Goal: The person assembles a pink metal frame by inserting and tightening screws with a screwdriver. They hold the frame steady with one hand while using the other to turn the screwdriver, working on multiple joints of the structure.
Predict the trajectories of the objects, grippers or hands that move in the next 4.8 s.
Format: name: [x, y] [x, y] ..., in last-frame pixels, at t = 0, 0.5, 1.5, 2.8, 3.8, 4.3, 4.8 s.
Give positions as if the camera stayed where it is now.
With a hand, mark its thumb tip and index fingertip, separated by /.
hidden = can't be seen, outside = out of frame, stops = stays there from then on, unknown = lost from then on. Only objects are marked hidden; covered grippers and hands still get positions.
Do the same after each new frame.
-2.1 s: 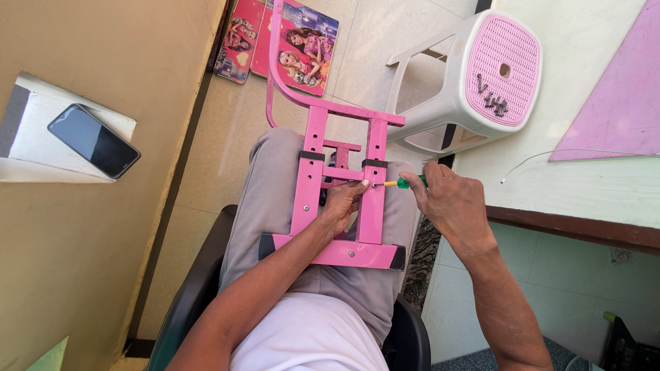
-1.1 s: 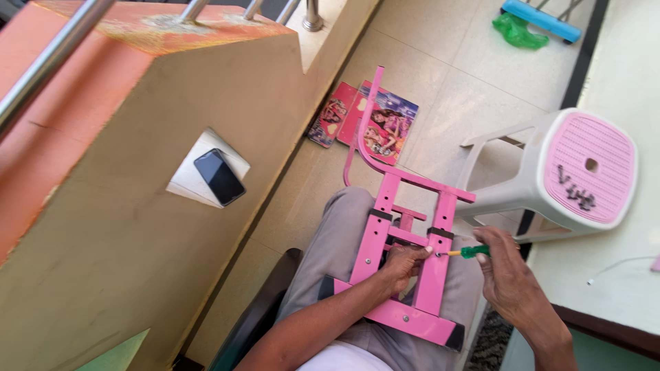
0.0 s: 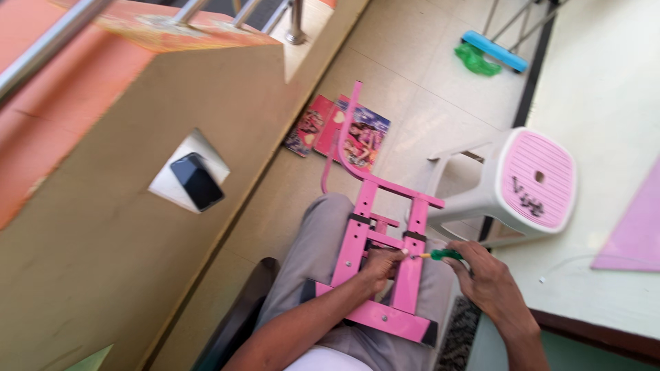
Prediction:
right hand: [447, 262]/[453, 247] [455, 263]/[450, 243] [457, 262]/[454, 242] [447, 259]/[469, 264] [448, 263]/[450, 247] [445, 250]/[469, 260] [453, 260]/[453, 246]

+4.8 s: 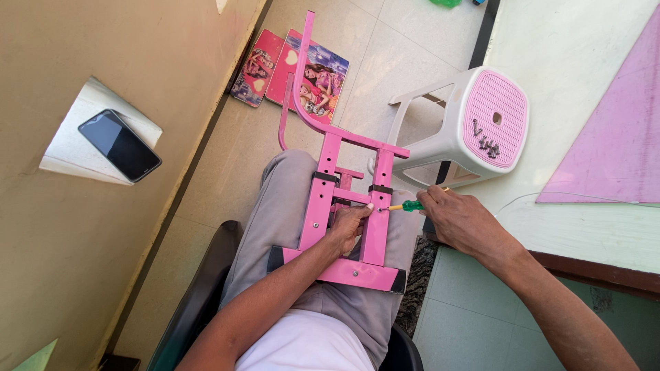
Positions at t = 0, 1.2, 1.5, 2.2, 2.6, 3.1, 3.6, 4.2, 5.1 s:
green-handled screwdriver: [409, 206] [412, 213] [413, 210] [401, 211] [404, 209] [414, 213] [514, 196] [490, 128] [486, 128]
left hand: [372, 206]/[375, 211] [371, 209]/[375, 213] [371, 208]/[375, 213] [372, 210]/[375, 213] [372, 209]/[376, 213] [369, 207]/[374, 214] [374, 202]/[378, 210] [378, 202]/[381, 209] [359, 208]/[357, 214]
right hand: [424, 214]/[423, 200] [419, 216]/[441, 221] [419, 213]/[431, 190] [406, 215]/[427, 221] [407, 205]/[430, 217] [412, 221]/[424, 215] [543, 190]/[535, 188] [477, 133]/[490, 130] [473, 129]/[474, 125]

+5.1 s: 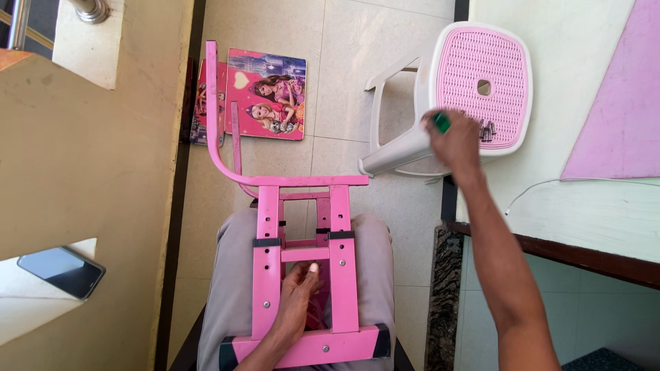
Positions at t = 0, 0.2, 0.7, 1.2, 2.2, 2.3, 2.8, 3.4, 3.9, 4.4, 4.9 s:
pink metal frame: [304, 255] [295, 259] [291, 259] [298, 259] [298, 256] stops
green-handled screwdriver: [441, 123] [357, 250] [333, 285] [354, 249] [343, 273] [342, 275] [340, 269] stops
small metal screw: hidden hidden [315, 276] [328, 250] stops
left hand: [311, 267]/[318, 266] [306, 281]/[314, 278] [305, 281]/[314, 277] [314, 258]/[317, 255] [322, 254]/[324, 250] [322, 253]/[325, 249] [318, 254]/[319, 251] [319, 254]/[321, 251] stops
right hand: [426, 128]/[427, 122] [344, 249]/[340, 241] [322, 286]/[312, 272] [329, 249]/[333, 241] [328, 263]/[327, 254] [327, 264]/[327, 256] [328, 259]/[329, 249] [327, 258]/[328, 250] [323, 257]/[326, 248] [326, 255]/[326, 249] [328, 254]/[324, 248]

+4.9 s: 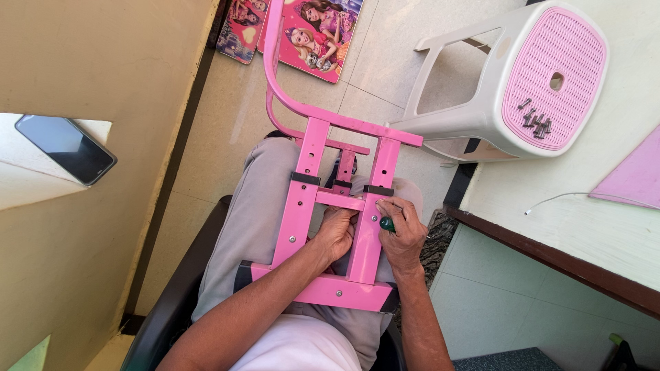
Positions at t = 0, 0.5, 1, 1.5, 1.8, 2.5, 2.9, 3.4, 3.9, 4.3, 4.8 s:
green-handled screwdriver: [388, 225] [392, 224] [385, 224] [399, 216] [393, 220] [397, 212] [397, 213] [399, 213] [398, 215] [393, 217] [393, 216]

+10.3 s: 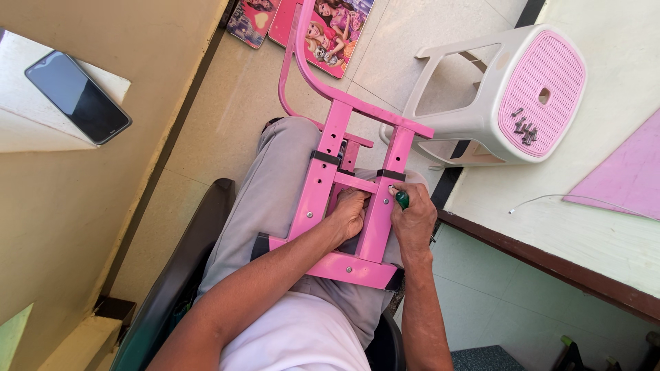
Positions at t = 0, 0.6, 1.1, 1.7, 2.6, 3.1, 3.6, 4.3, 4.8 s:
left hand: [372, 188]/[377, 183] [373, 189]/[374, 186] [375, 192]/[377, 190] [366, 188]/[377, 189] [389, 181]/[390, 185] [390, 182]/[393, 186] [382, 182]/[384, 184] [379, 178]/[385, 187] [379, 178]/[384, 187]
right hand: [391, 190]/[397, 188] [390, 192]/[394, 190] [391, 194]/[394, 187] [395, 193]/[398, 183] [401, 195]/[404, 187] [404, 202]/[403, 190] [398, 199]/[399, 192] [393, 196]/[399, 188] [394, 195]/[395, 187]

